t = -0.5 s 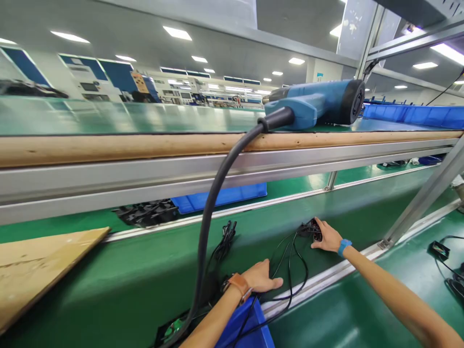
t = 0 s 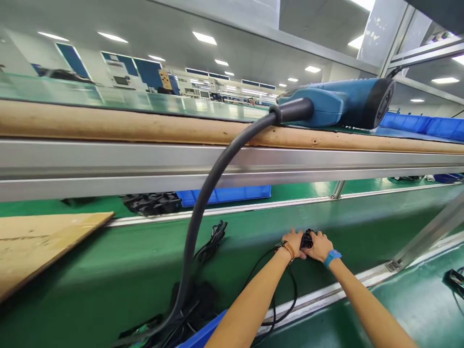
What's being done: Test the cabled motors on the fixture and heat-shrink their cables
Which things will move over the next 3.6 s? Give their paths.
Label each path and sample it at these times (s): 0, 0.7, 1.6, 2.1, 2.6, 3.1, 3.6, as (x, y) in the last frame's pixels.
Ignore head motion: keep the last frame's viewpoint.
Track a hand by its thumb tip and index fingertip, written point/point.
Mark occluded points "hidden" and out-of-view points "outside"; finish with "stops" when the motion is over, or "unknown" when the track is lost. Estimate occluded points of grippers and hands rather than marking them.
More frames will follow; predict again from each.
bunch of cabled motors: (307, 240) (331, 256) hidden hidden hidden outside outside
black controller box with green circuit board: (141, 333) (141, 333) (141, 333) (141, 333) (141, 333) (141, 333) outside
left hand: (306, 262)/(303, 237) (324, 265)/(328, 247) unknown
right hand: (305, 250)/(310, 234) (324, 258)/(331, 247) unknown

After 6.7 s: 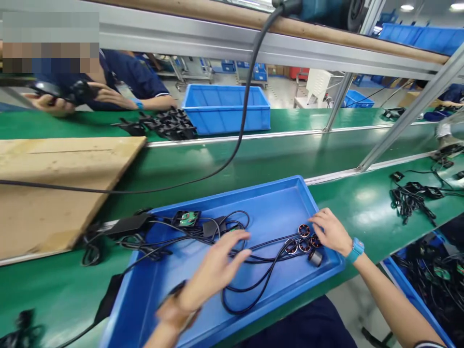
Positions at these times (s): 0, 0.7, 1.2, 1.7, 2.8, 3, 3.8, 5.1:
bunch of cabled motors: (305, 243) (299, 246) (292, 239) (293, 237) (303, 239) (304, 242) (304, 239) (302, 238)
left hand: (261, 248)/(262, 237) (286, 248)/(287, 251) (285, 233)/(281, 241) (287, 230)/(282, 235) (285, 229)/(282, 222) (301, 248)/(302, 232) (297, 241)/(297, 244) (296, 239)/(297, 241)
right hand: (314, 224)/(306, 224) (302, 242)/(302, 244) (287, 245)/(288, 230) (287, 232)/(285, 232) (324, 243)/(312, 232) (323, 244)/(313, 237) (309, 227)/(309, 230) unknown

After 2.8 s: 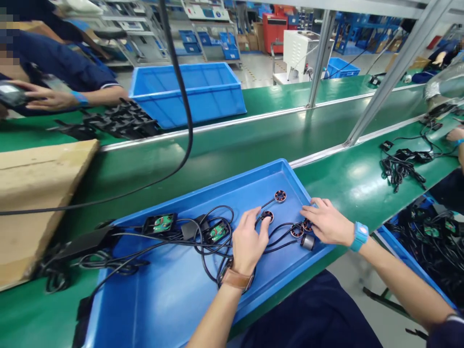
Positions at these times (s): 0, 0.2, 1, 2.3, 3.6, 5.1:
left hand: (269, 218)/(265, 211) (289, 234)/(288, 218) (286, 228)/(286, 230) (283, 227)/(285, 227) (300, 248)/(295, 259) unknown
right hand: (313, 226)/(300, 216) (313, 226)/(303, 221) (297, 211)/(297, 215) unknown

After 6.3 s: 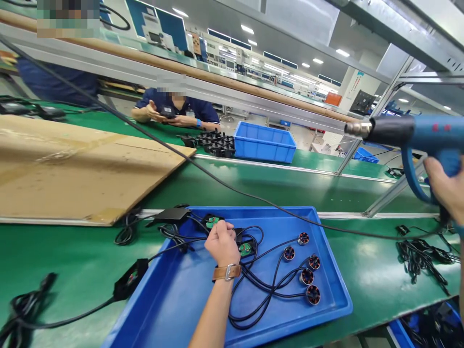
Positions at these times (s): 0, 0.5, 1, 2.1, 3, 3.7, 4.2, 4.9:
blue heat gun: (420, 133) (361, 219) (353, 224) (354, 222) (354, 223) (339, 226) stops
left hand: (224, 219)/(229, 228) (229, 219)/(237, 231) (220, 223)/(220, 242) (221, 225)/(220, 242) (222, 223)/(219, 243) (225, 221)/(215, 242) stops
right hand: (426, 160)/(439, 167) (377, 240)/(386, 236) (368, 242)/(377, 240) (369, 241)/(380, 237) (368, 241)/(380, 236) (354, 244)/(363, 233) stops

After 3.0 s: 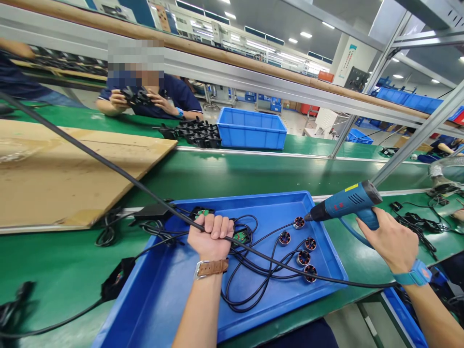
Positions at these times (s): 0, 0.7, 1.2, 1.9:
blue heat gun: (347, 202) (332, 206) stops
right hand: (362, 218)/(373, 213) (347, 223)/(357, 211) stops

